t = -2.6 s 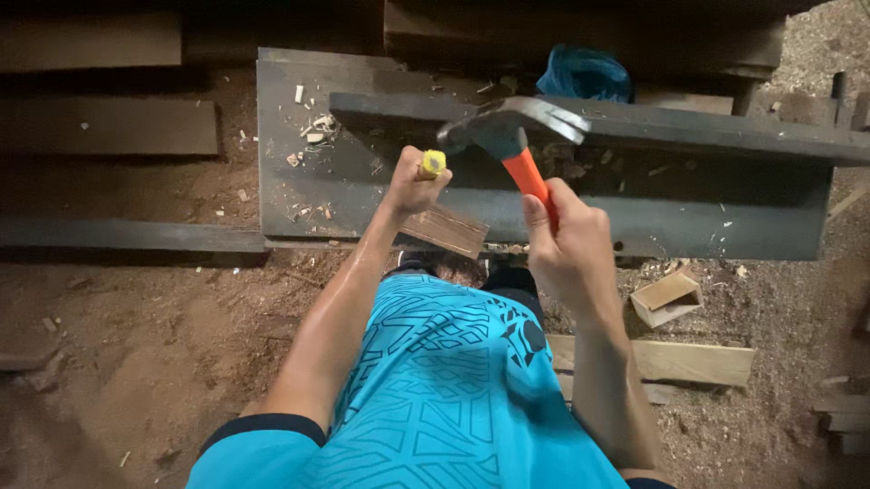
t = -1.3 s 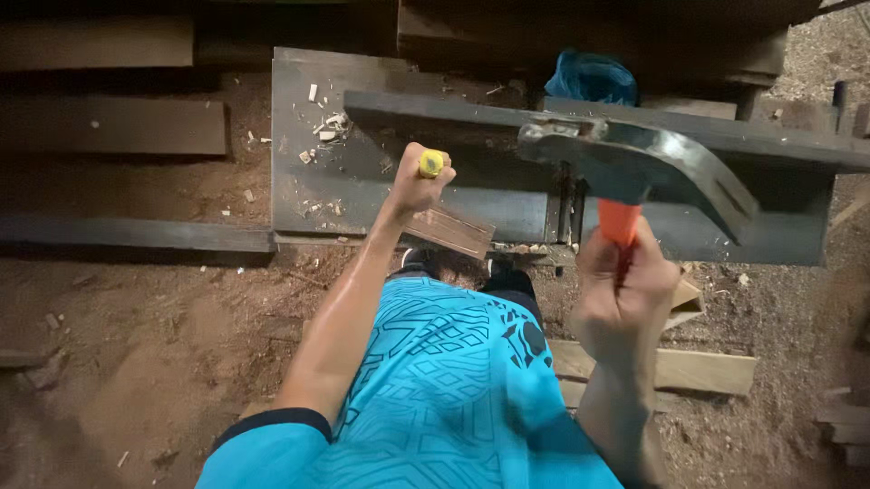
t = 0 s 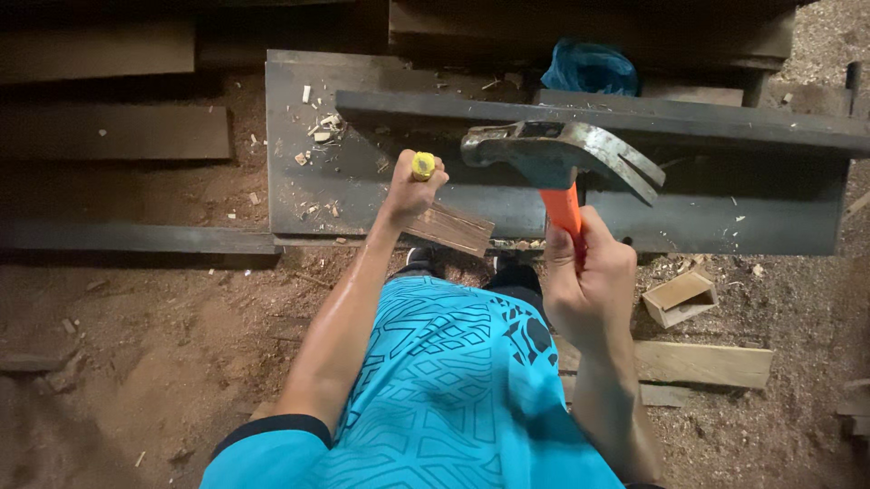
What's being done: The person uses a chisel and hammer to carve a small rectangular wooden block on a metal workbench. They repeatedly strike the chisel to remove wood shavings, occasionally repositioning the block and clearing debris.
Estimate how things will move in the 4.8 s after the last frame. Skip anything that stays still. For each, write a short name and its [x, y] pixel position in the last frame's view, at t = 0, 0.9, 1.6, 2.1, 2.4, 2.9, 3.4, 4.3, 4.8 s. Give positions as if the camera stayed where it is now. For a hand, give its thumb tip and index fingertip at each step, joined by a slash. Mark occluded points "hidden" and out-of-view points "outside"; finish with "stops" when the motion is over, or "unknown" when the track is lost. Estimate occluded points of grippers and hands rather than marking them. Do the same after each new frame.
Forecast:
claw hammer with orange handle: [559, 187] [531, 182] [514, 169] [568, 162] [485, 222] [502, 209] [491, 205] [499, 199] [498, 196]
chisel with yellow handle: [423, 167] [436, 156] [441, 158] [410, 148] [396, 160] [383, 154] [397, 148] [414, 139] [425, 134]
small rectangular wooden block: [447, 228] [447, 228] [447, 228] [447, 228] [444, 222] [451, 190] [449, 196] [453, 188] [453, 188]
left hand: [444, 171]/[434, 177] [456, 168]/[445, 178] [457, 164]/[443, 174] [436, 153]/[424, 163] [421, 158]/[415, 176] [411, 148]/[406, 170] [421, 146]/[416, 166] [434, 136]/[424, 154] [449, 138]/[436, 153]
right hand: [554, 222]/[551, 232] [540, 224]/[536, 217] [510, 193]/[516, 189] [559, 203]/[549, 206] [498, 239]/[498, 241] [507, 229]/[516, 231] [496, 222]/[504, 221] [497, 211]/[504, 211] [500, 212]/[507, 216]

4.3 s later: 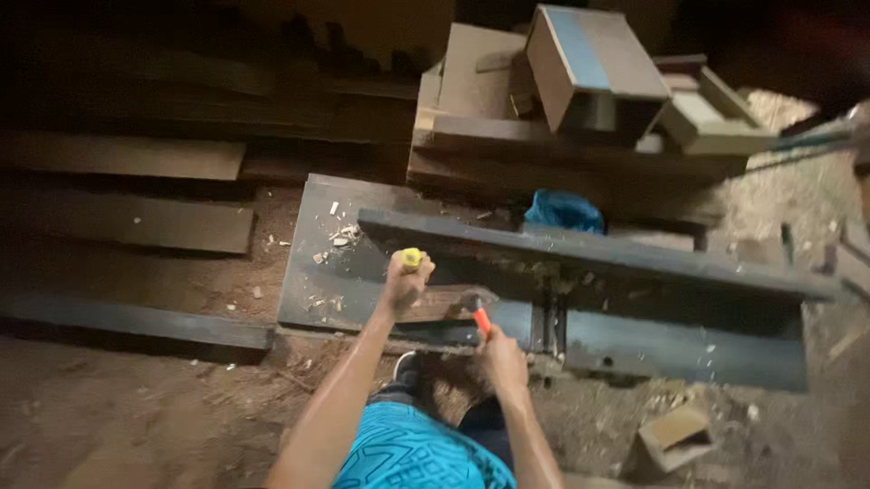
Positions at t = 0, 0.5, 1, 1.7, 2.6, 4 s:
claw hammer with orange handle: [480, 316] [479, 313] [493, 313] [501, 300] [475, 258] [511, 293]
chisel with yellow handle: [411, 259] [420, 256] [431, 254] [404, 252] [419, 276] [432, 269]
left hand: [427, 259]/[418, 272] [439, 261]/[427, 272] [440, 257]/[429, 267] [425, 256]/[416, 271] [439, 273]/[423, 284] [441, 271]/[426, 280]
right hand: [478, 326]/[484, 328] [481, 328]/[487, 332] [489, 322]/[498, 325] [498, 316]/[498, 326] [479, 282]/[485, 284] [483, 297]/[487, 297]

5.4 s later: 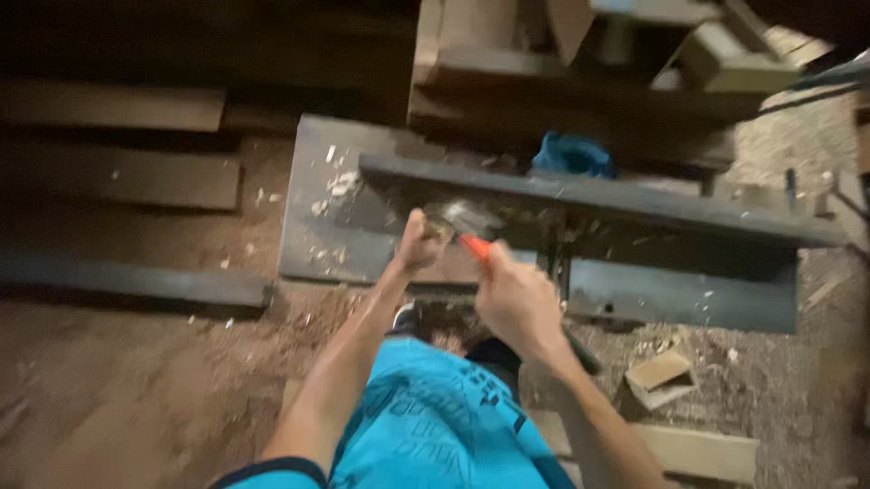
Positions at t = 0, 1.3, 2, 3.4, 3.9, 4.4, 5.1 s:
claw hammer with orange handle: [472, 242] [509, 232] [514, 225] [505, 240] [472, 257] [492, 241] [500, 256]
chisel with yellow handle: [438, 228] [430, 227] [439, 233] [431, 219] [406, 226] [367, 218] [420, 241]
small rectangular wooden block: [449, 265] [449, 265] [449, 265] [449, 265] [441, 273] [461, 255] [472, 264]
left hand: [453, 230]/[439, 241] [449, 230]/[436, 239] [445, 239]/[448, 177] [442, 231]/[457, 215] [421, 231]/[424, 211] [401, 208]/[407, 212] [443, 222]/[442, 247]
right hand: [490, 262]/[496, 255] [508, 249]/[500, 235] [504, 245]/[501, 242] [503, 254]/[504, 270] [462, 291]/[484, 275] [491, 272]/[504, 246] [497, 285]/[512, 264]

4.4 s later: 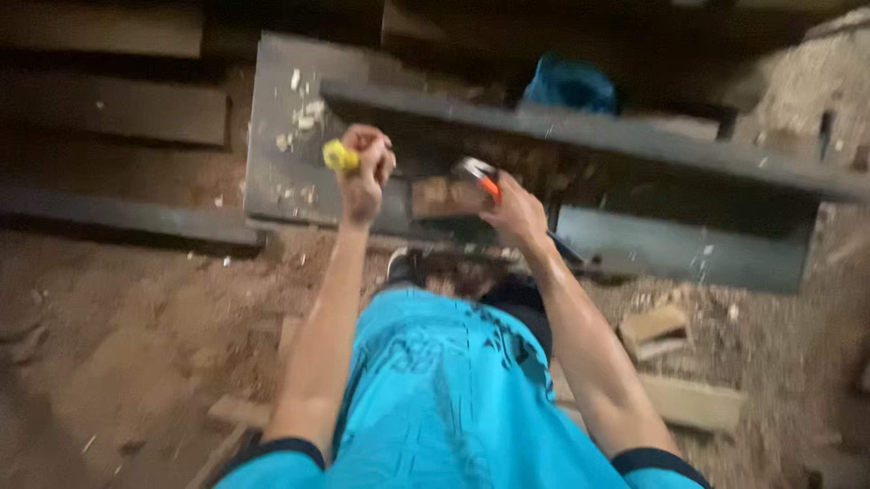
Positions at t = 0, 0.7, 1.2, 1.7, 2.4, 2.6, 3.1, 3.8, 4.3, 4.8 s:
claw hammer with orange handle: [485, 182] [493, 199] [476, 211] [471, 208] [462, 195] [460, 192] [455, 190] [448, 191] [453, 187] [586, 177]
chisel with yellow handle: [340, 156] [403, 182] [416, 170] [409, 164] [469, 211] [497, 227] [504, 235] [504, 219] [505, 223] [470, 183]
small rectangular wooden block: [450, 197] [463, 207] [452, 219] [443, 215] [420, 210] [424, 208] [421, 208] [417, 210] [419, 207] [402, 187]
left hand: [378, 144]/[384, 149] [427, 161]/[427, 189] [443, 160]/[445, 177] [433, 160]/[428, 182] [479, 212]/[474, 212] [499, 229]/[493, 225] [501, 240]/[492, 236] [504, 225]/[496, 221] [497, 225]/[495, 220] [470, 188]/[459, 189]
right hand: [483, 215]/[498, 187] [490, 229]/[506, 207] [470, 243]/[485, 211] [457, 238]/[478, 195] [463, 237]/[477, 214] [466, 234]/[480, 214] [460, 235]/[472, 203] [465, 234]/[476, 223] [470, 225]/[478, 212] [572, 189]/[554, 196]

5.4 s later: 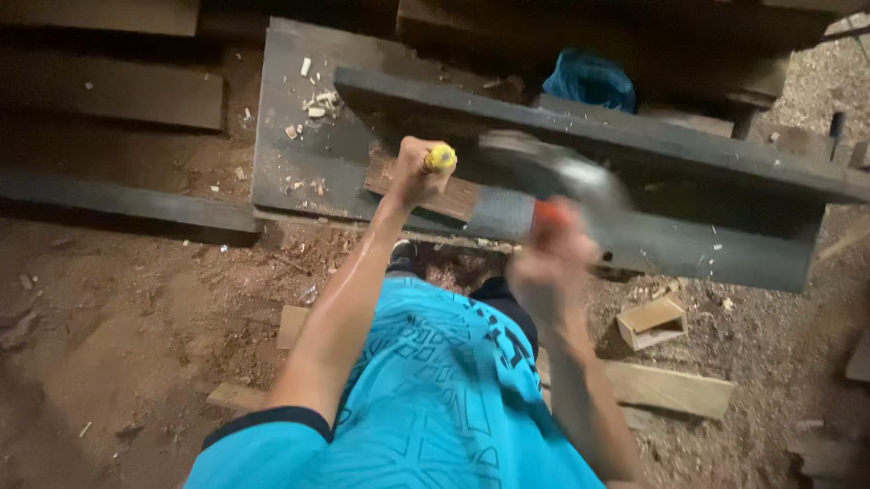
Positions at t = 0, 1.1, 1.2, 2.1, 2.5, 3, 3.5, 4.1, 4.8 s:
claw hammer with orange handle: [555, 201] [596, 183] [682, 191] [701, 200] [669, 182] [611, 186] [572, 196] [571, 206] [690, 223]
chisel with yellow handle: [439, 159] [447, 163] [442, 162] [444, 156] [449, 165] [470, 198] [474, 206] [459, 178] [466, 166]
left hand: [449, 165]/[443, 170] [457, 165]/[444, 172] [456, 165]/[445, 172] [459, 163]/[447, 170] [459, 178]/[448, 180] [473, 193]/[463, 202] [472, 210]/[464, 203] [461, 183]/[448, 182] [466, 169]/[455, 173]
right hand: [529, 214]/[522, 210] [563, 207]/[563, 207] [586, 210]/[578, 223] [616, 219]/[605, 222] [595, 223]/[593, 219] [594, 206]/[574, 221] [556, 212]/[549, 225] [566, 219]/[554, 227] [661, 236]/[638, 249]

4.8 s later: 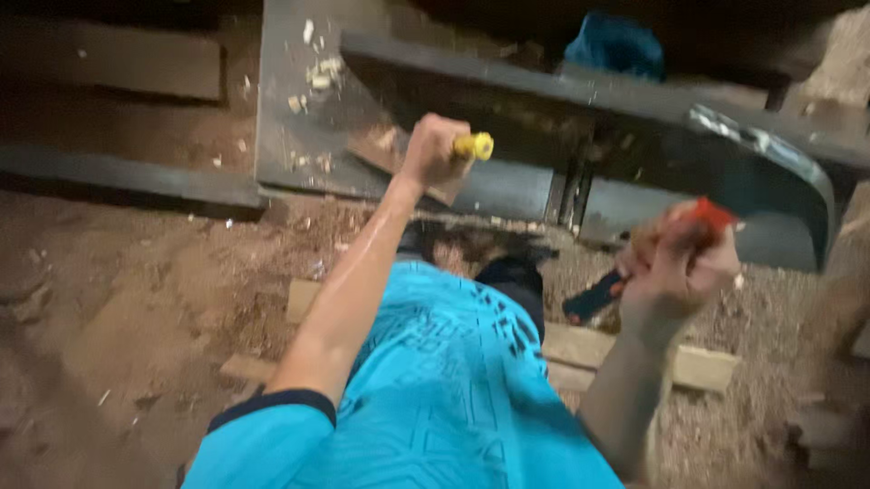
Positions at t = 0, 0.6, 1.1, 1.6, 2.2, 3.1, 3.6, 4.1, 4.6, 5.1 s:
claw hammer with orange handle: [718, 212] [476, 167] [472, 168] [497, 149] [496, 141] [582, 198] [750, 225] [725, 223] [689, 190] [633, 197]
chisel with yellow handle: [472, 145] [467, 205] [479, 215] [520, 198] [513, 160] [506, 158] [505, 153] [498, 163] [505, 168] [509, 157]
small rectangular wooden block: [397, 158] [397, 160] [405, 169] [426, 164] [422, 172] [428, 166] stops
left hand: [472, 149]/[461, 153] [459, 208]/[455, 198] [476, 214]/[471, 207] [519, 197]/[513, 188] [511, 169]/[508, 158] [507, 161]/[497, 162] stops
right hand: [685, 226]/[658, 238] [453, 201]/[473, 169] [466, 186]/[478, 160] [499, 169]/[499, 154] [483, 197]/[488, 184] [579, 208]/[572, 219] [690, 223]/[658, 237] [642, 213]/[632, 217] [672, 202]/[647, 226] [618, 212]/[599, 235]

